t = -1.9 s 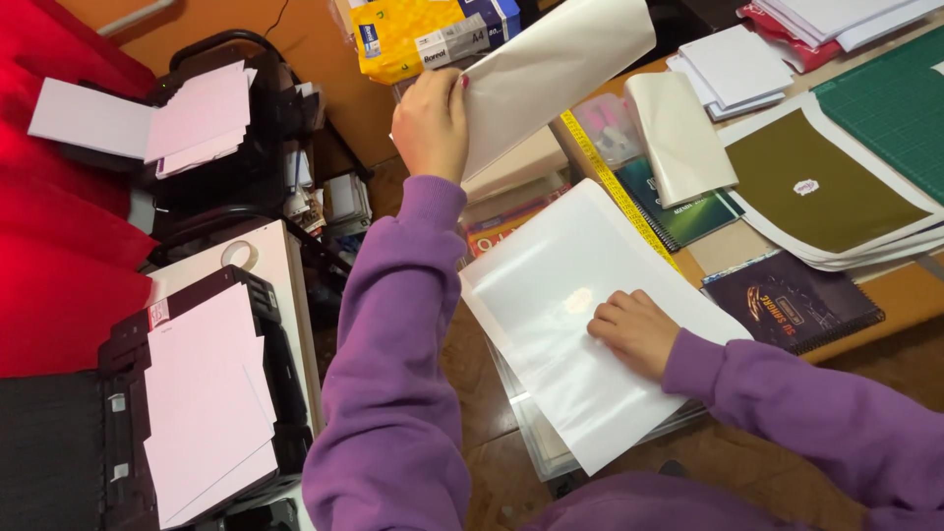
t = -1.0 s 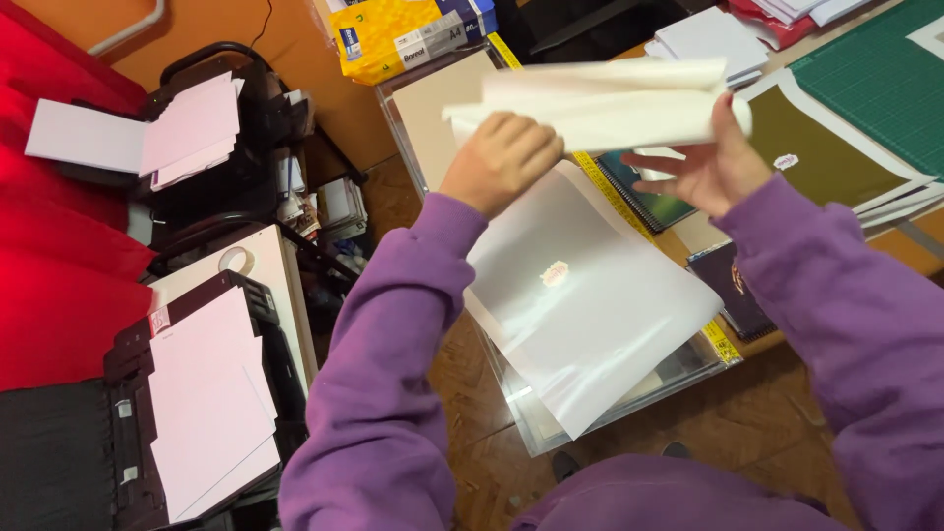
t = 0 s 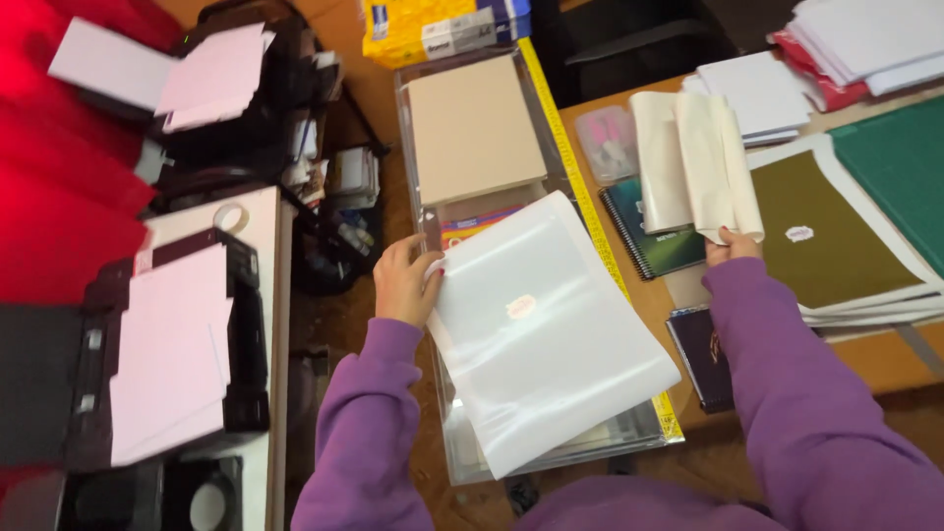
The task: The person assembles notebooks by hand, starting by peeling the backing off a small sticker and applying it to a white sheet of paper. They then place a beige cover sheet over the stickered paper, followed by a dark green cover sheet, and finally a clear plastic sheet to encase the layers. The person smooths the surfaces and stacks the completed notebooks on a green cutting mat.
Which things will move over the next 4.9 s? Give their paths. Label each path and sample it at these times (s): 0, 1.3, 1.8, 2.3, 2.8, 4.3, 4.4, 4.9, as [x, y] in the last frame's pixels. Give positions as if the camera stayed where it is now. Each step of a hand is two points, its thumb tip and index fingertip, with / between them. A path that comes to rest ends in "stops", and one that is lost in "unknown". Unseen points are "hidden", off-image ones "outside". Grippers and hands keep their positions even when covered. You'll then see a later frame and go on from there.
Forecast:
cream backing paper: [718, 167] [739, 183] stops
left hand: [438, 274]/[441, 259] [415, 252]/[424, 255] [417, 265]/[409, 250] [418, 270]/[418, 255] [413, 261]/[412, 244] [427, 245]/[429, 240] [426, 244]/[429, 241] [418, 244]/[428, 238]
right hand: [725, 220]/[729, 222] [580, 211]/[577, 200] [582, 229]/[575, 215] [595, 230]/[585, 214] [592, 230]/[582, 206] [589, 232]/[580, 210] [586, 222]/[582, 211] [591, 204]/[586, 206]

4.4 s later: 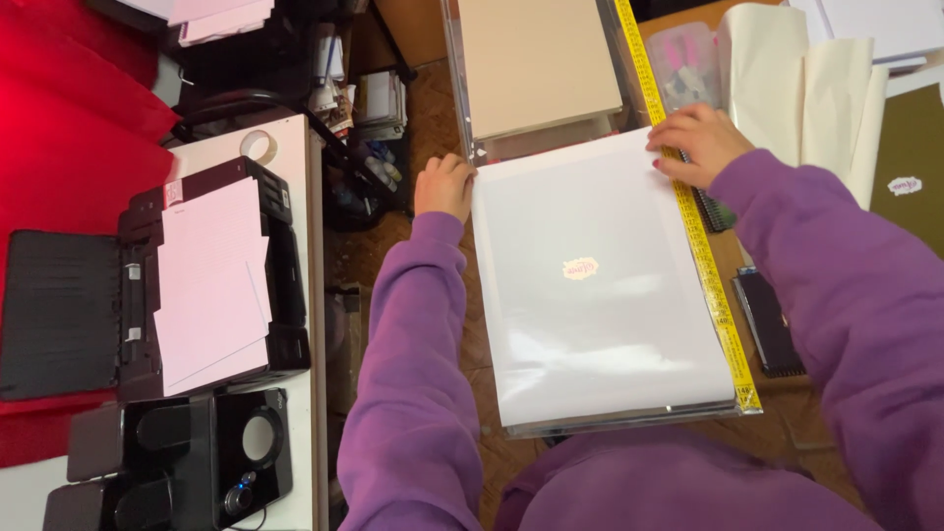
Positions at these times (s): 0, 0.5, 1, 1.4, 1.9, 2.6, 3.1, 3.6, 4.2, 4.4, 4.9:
beige cardboard sheet: [537, 56] [537, 56] [537, 56] [537, 56] [537, 56] [541, 36] [547, 46] [572, 203] [699, 231] [586, 271] [594, 291]
left hand: [470, 181]/[473, 177] [463, 181]/[474, 175] [458, 186]/[475, 184] [456, 178]/[472, 175] [471, 127]/[475, 104] [502, 112]/[482, 108] [487, 135]/[489, 132] [502, 263]/[497, 236] [620, 301]/[640, 276] [623, 306]/[642, 293] [494, 207]/[495, 217]
right hand: [657, 162]/[653, 148] [664, 140]/[659, 143] [670, 139]/[664, 143] [672, 138]/[664, 138] [613, 95]/[612, 69] [589, 95]/[607, 69] [642, 65]/[639, 68] [660, 203]/[651, 178] [646, 186]/[625, 178] [668, 175]/[666, 175] [641, 203]/[647, 210]

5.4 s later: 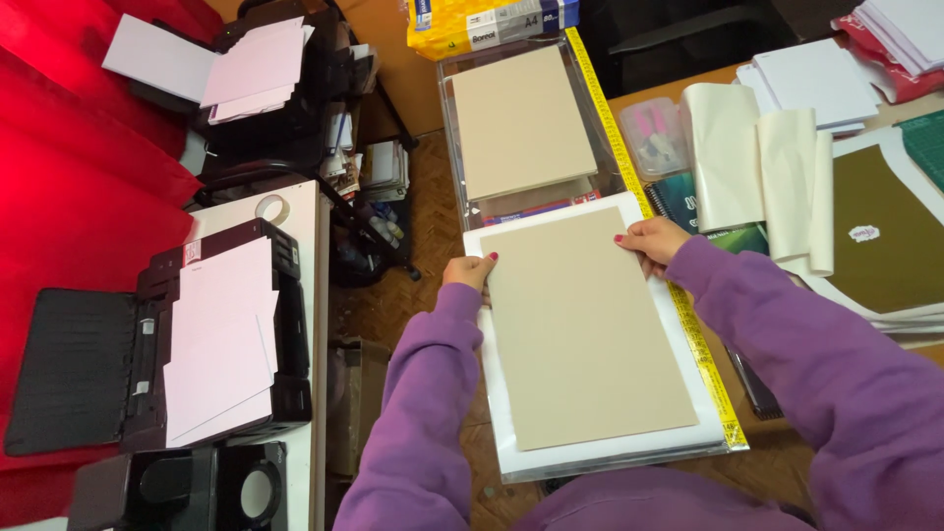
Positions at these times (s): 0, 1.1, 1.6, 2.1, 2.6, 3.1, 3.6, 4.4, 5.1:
left hand: [494, 258]/[495, 272] [491, 266]/[496, 279] [493, 267]/[499, 279] [492, 268]/[498, 279] [494, 266]/[494, 279] [497, 266]/[498, 278] [507, 277]/[499, 285] [498, 267]/[485, 271] [493, 261]/[479, 267]

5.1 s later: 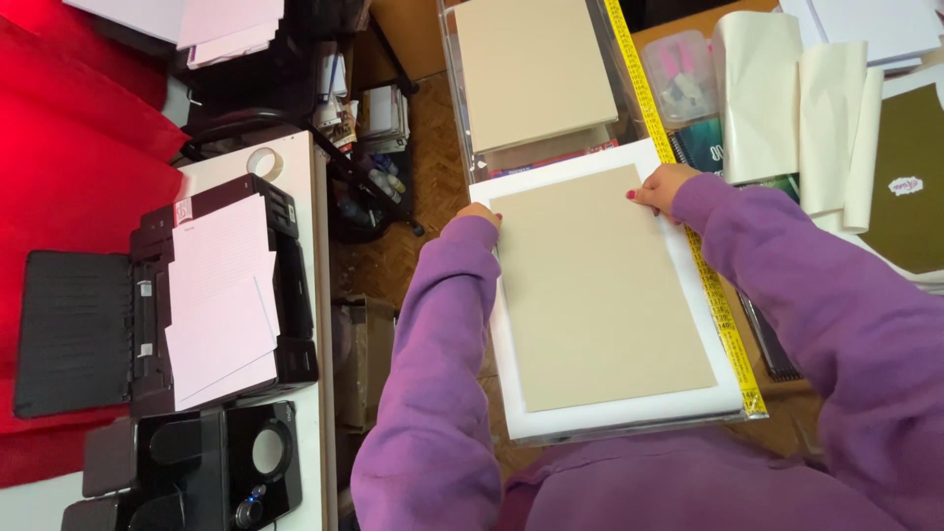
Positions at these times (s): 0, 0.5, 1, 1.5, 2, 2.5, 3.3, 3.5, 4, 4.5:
dark green adhesive cover sheet with white back: [596, 285] [596, 285] [596, 285] [596, 285] [596, 285] [596, 285] [596, 285] [596, 285] [584, 278] [578, 277]
beige cardboard sheet: [594, 285] [594, 284] [593, 281] [590, 280] [593, 276] [594, 275] [593, 282] [593, 282] [581, 277] [574, 271]
left hand: [496, 214]/[482, 219] [494, 212]/[482, 218] [494, 212]/[484, 219] [497, 214]/[489, 221] [496, 226]/[494, 231] [596, 262]/[574, 217] [583, 320]/[579, 217] [586, 284]/[573, 215] [470, 223]/[466, 221] [492, 210]/[469, 189]
right hand: [633, 193]/[653, 213] [632, 193]/[653, 213] [632, 191]/[653, 212] [632, 191]/[652, 213] [632, 190]/[649, 207] [630, 190]/[651, 210] [629, 309]/[598, 219] [628, 307]/[596, 215] [612, 304]/[585, 230] [605, 292]/[586, 218]

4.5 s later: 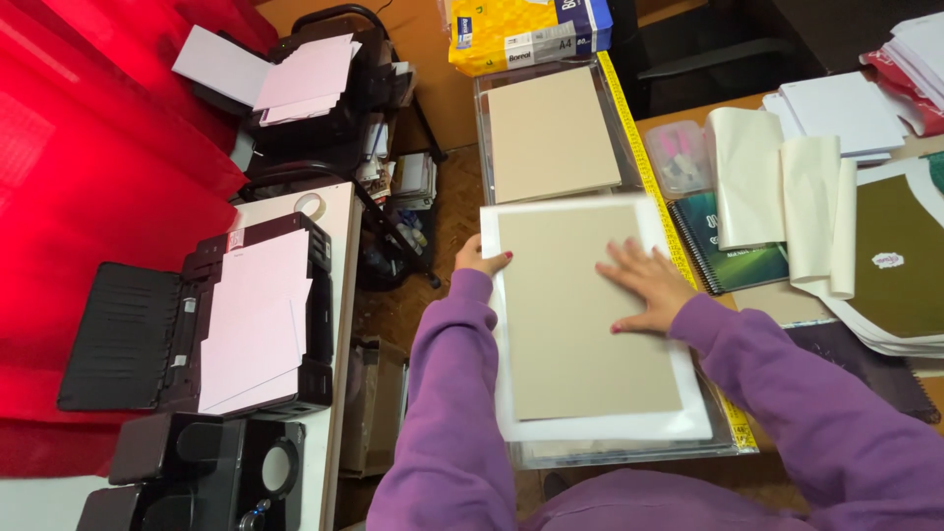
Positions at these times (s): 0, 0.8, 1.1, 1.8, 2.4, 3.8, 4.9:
dark green adhesive cover sheet with white back: [587, 316] [608, 214] [615, 287] [603, 321] [602, 322] [607, 322] [616, 317]
left hand: [512, 254]/[492, 236] [435, 231]/[478, 211] [525, 332]/[516, 320] [509, 356]/[499, 352] [511, 354]/[502, 346] [516, 356]/[509, 348] [520, 348]/[513, 337]
right hand: [612, 332]/[596, 264] [667, 255]/[639, 241] [638, 361]/[625, 349] [644, 425]/[627, 378] [624, 272]/[633, 282] [543, 265]/[550, 275] [566, 238]/[572, 245]

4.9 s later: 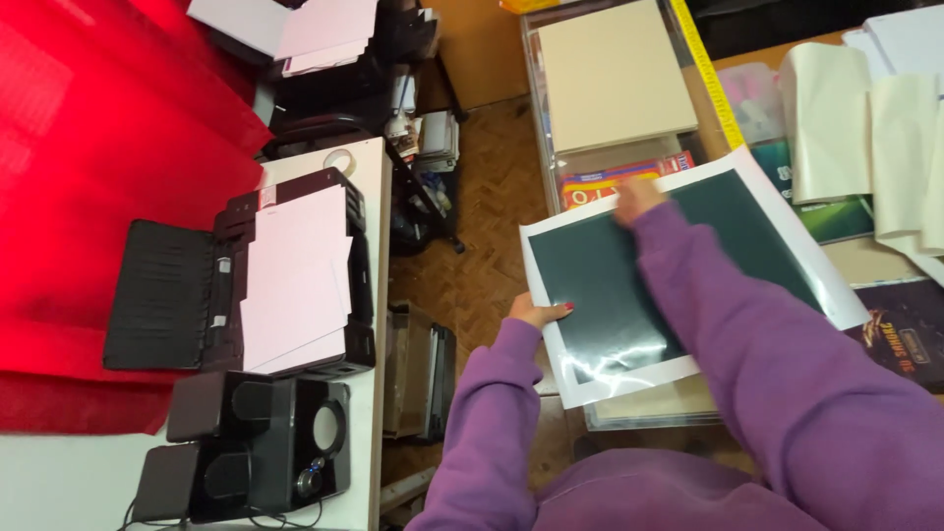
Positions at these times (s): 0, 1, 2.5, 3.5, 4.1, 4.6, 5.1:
dark green adhesive cover sheet with white back: [679, 276] [692, 281] [660, 292] [657, 288] [646, 289] [635, 296] [630, 296]
left hand: [570, 309]/[559, 298] [567, 302]/[562, 301] [543, 282]/[534, 304] [559, 306]/[546, 303] [558, 308]/[545, 308] [550, 317]/[538, 318] [547, 320]/[536, 321]
right hand: [614, 194]/[621, 202] [536, 221]/[561, 238] [681, 333]/[729, 346] [653, 334]/[693, 346] [701, 306]/[747, 320] [576, 340]/[583, 349] [727, 279]/[758, 308]

